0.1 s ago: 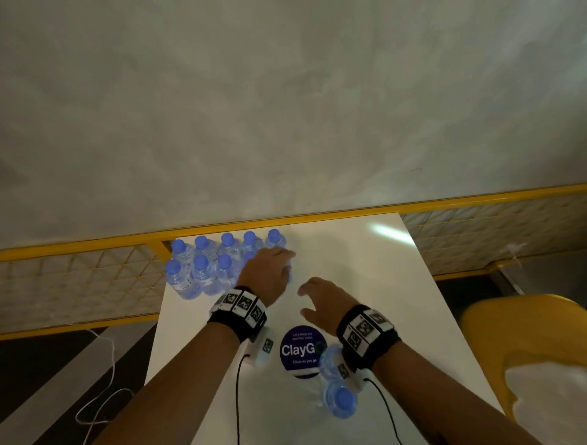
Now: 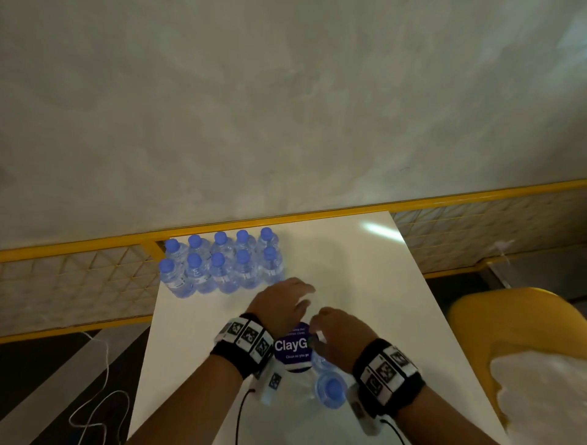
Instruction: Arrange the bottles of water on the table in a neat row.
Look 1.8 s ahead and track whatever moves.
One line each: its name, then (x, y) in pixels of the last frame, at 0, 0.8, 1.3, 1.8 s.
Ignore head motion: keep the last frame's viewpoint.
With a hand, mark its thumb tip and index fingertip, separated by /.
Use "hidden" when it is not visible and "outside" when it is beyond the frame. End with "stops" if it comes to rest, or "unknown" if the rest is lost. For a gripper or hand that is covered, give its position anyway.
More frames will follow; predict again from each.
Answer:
small water bottle with blue cap: (323, 358) (316, 293) (298, 245) (301, 244)
small water bottle with blue cap: (330, 390) (332, 402) (331, 398) (335, 369)
left hand: (309, 304)/(316, 293) (313, 278)/(315, 270) (292, 236)/(298, 233) (300, 240)/(299, 224)
right hand: (314, 344)/(313, 334) (343, 405)/(334, 403) (346, 413)/(336, 408) (333, 363)/(328, 359)

